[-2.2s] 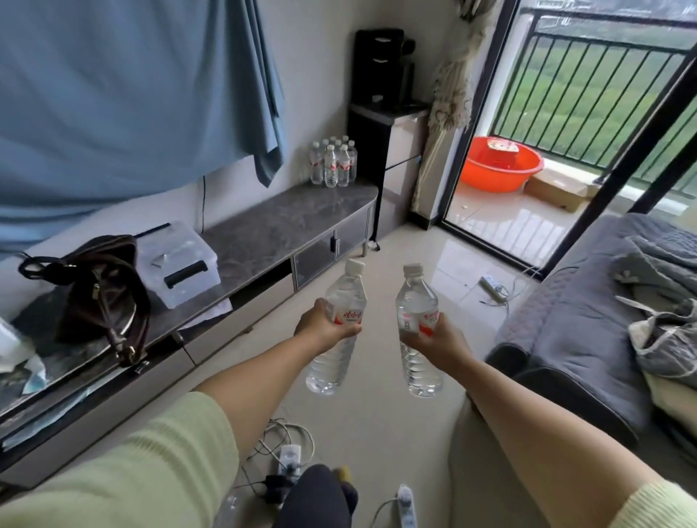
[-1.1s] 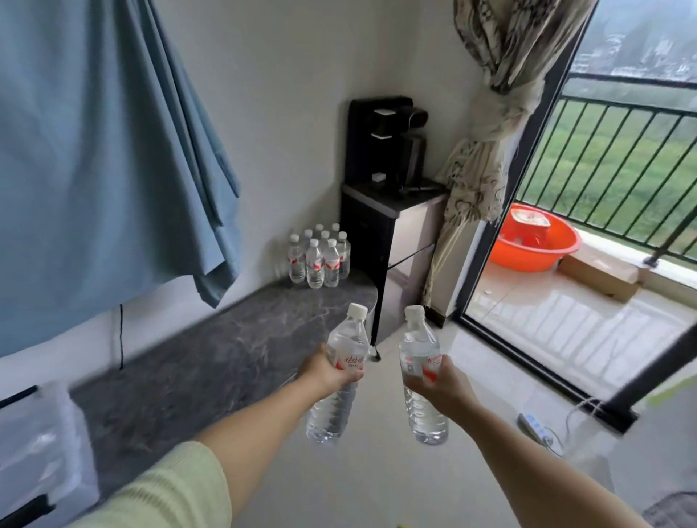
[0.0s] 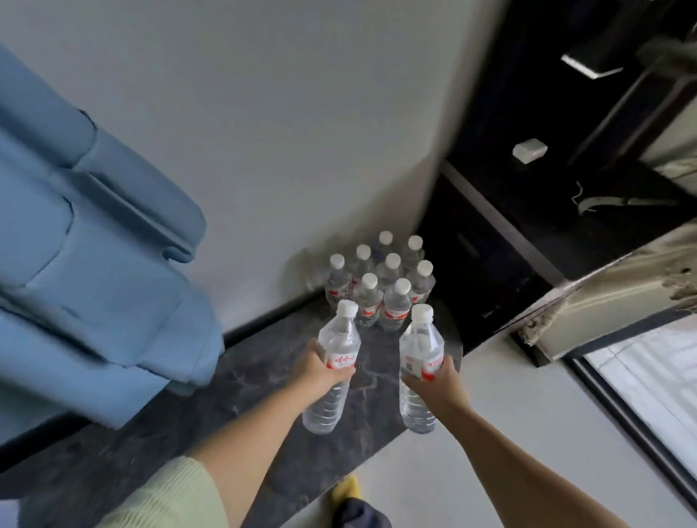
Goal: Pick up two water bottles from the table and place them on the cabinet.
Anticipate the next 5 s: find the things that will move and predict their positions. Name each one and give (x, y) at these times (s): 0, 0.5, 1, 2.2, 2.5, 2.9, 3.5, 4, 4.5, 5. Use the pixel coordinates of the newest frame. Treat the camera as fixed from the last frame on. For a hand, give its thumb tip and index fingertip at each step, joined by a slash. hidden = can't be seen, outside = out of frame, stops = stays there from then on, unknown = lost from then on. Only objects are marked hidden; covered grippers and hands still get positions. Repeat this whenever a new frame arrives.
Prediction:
clear water bottle with red label: (333, 367) (334, 307) (339, 306) (345, 312) (345, 312) (345, 312) hidden hidden hidden hidden
clear water bottle with red label: (420, 368) (385, 330) (381, 329) (381, 328) (381, 328) (381, 328) hidden hidden hidden hidden
left hand: (359, 370)/(335, 350) (348, 321)/(333, 307) (351, 322)/(337, 304) (306, 147)/(273, 99) (231, 145)/(175, 89) (198, 358)/(112, 329) unknown
right hand: (398, 375)/(424, 362) (369, 336)/(390, 326) (364, 337)/(389, 326) (340, 152)/(354, 135) (285, 137)/(293, 112) (244, 297)/(236, 256) outside unknown

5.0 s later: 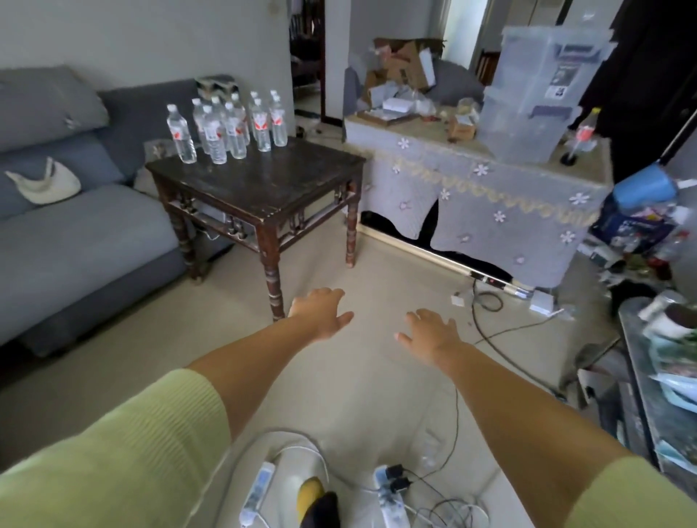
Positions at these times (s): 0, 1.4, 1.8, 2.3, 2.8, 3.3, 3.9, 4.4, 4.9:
clear water bottle with red label: (215, 135) (215, 135) (215, 135) (215, 135) (212, 132) (216, 138) (251, 145) (284, 151) (365, 151)
clear water bottle with red label: (234, 131) (234, 131) (234, 131) (234, 131) (235, 127) (235, 128) (265, 137) (316, 145) (401, 147)
left hand: (351, 313)/(340, 292) (325, 156)/(315, 154) (290, 149)/(279, 148) (246, 142)/(234, 142) (228, 136)/(204, 135) (226, 138)/(208, 138) (260, 147)/(245, 146) (293, 152)/(281, 150) (374, 152)/(364, 151)
right hand: (399, 332)/(408, 317) (351, 161)/(355, 161) (314, 148)/(315, 149) (266, 138)/(267, 139) (232, 139)/(237, 130) (233, 137)/(234, 132) (261, 146)/(264, 141) (310, 150)/(317, 149) (393, 152)/(404, 154)

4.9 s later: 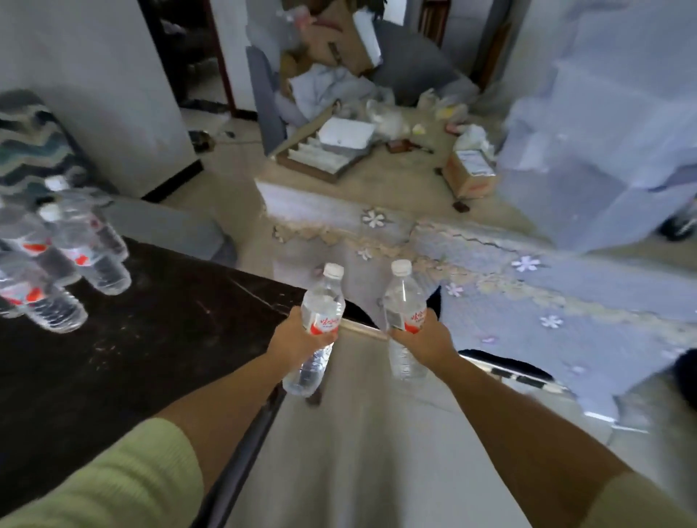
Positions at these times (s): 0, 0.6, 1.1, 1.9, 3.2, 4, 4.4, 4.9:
clear water bottle with red label: (317, 329) (536, 372) outside hidden hidden hidden hidden hidden
clear water bottle with red label: (405, 320) (691, 493) outside hidden hidden hidden hidden hidden
left hand: (339, 335)/(315, 319) (569, 395)/(538, 363) outside unknown
right hand: (388, 332)/(408, 316) (657, 462)/(687, 489) outside unknown

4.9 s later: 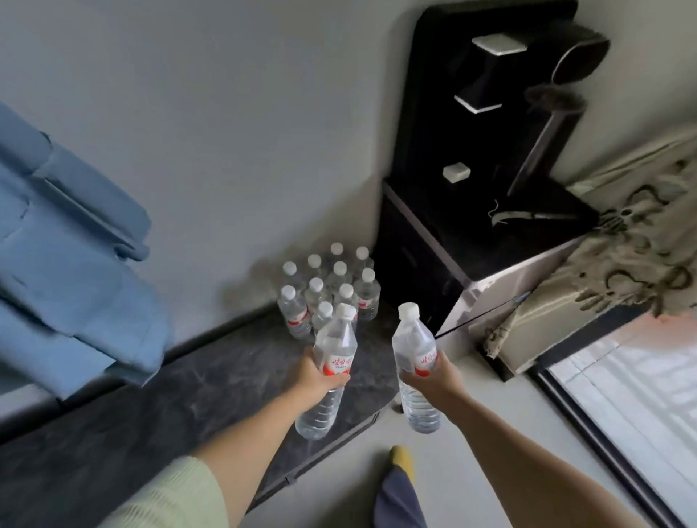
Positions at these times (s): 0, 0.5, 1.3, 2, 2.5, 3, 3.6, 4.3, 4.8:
clear water bottle with red label: (329, 370) (367, 322) (373, 321) (374, 320) (374, 320) (374, 320) hidden hidden hidden
clear water bottle with red label: (417, 368) (402, 307) (394, 300) (396, 298) (396, 298) hidden hidden hidden hidden
left hand: (354, 376)/(325, 355) (385, 320)/(371, 311) (392, 312)/(365, 307) (351, 247)/(326, 229) (290, 236)/(263, 217) (261, 353)/(219, 350) outside unknown
right hand: (395, 373)/(416, 360) (390, 318)/(405, 309) (385, 312)/(404, 296) (372, 255)/(377, 228) (329, 228)/(322, 209) (286, 321)/(263, 296) outside unknown

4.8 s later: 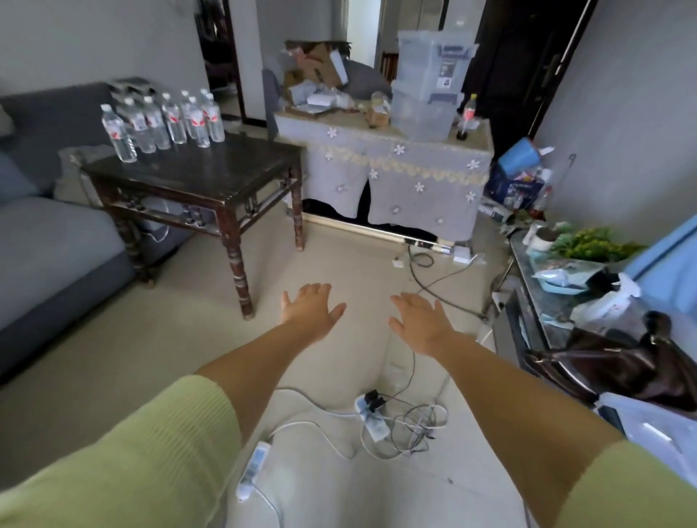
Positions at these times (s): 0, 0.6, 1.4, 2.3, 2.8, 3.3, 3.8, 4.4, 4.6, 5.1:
clear water bottle with red label: (198, 122) (198, 122) (198, 122) (198, 122) (198, 122) (197, 119) (195, 123) (211, 130) (219, 134) (241, 123)
clear water bottle with red label: (215, 118) (215, 118) (215, 118) (215, 118) (215, 118) (215, 115) (210, 117) (229, 123) (239, 127) (270, 121)
left hand: (342, 301)/(328, 283) (316, 237)/(304, 229) (276, 171)/(266, 168) (247, 135)/(235, 136) (223, 125)/(211, 126) (210, 125)/(190, 125) (204, 124)/(188, 126) (220, 131)/(205, 133) (227, 134)/(217, 137) (249, 124)/(244, 125)
right hand: (391, 315)/(393, 293) (354, 243)/(354, 231) (300, 178)/(302, 175) (270, 134)/(269, 133) (245, 123)/(247, 124) (218, 126)/(220, 121) (208, 125)/(209, 119) (226, 130)/(229, 127) (235, 133)/(239, 132) (264, 125)/(271, 126)

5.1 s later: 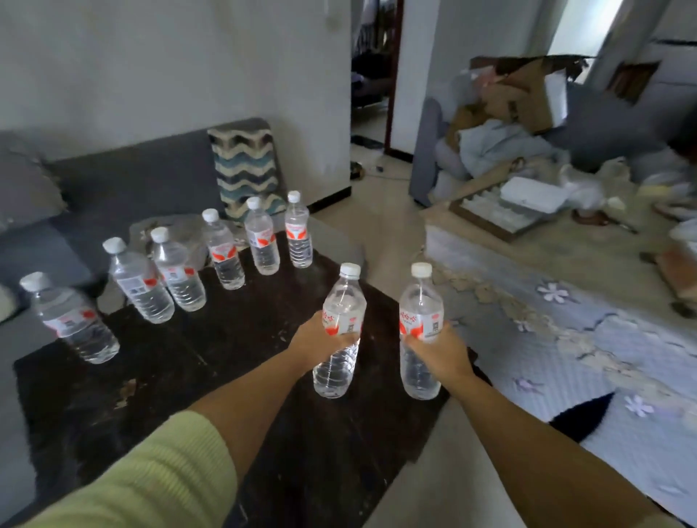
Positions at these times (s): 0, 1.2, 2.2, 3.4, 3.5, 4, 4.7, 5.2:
clear water bottle with red label: (340, 330) outside hidden hidden hidden hidden hidden hidden
left hand: (359, 337)/(350, 323) outside unknown

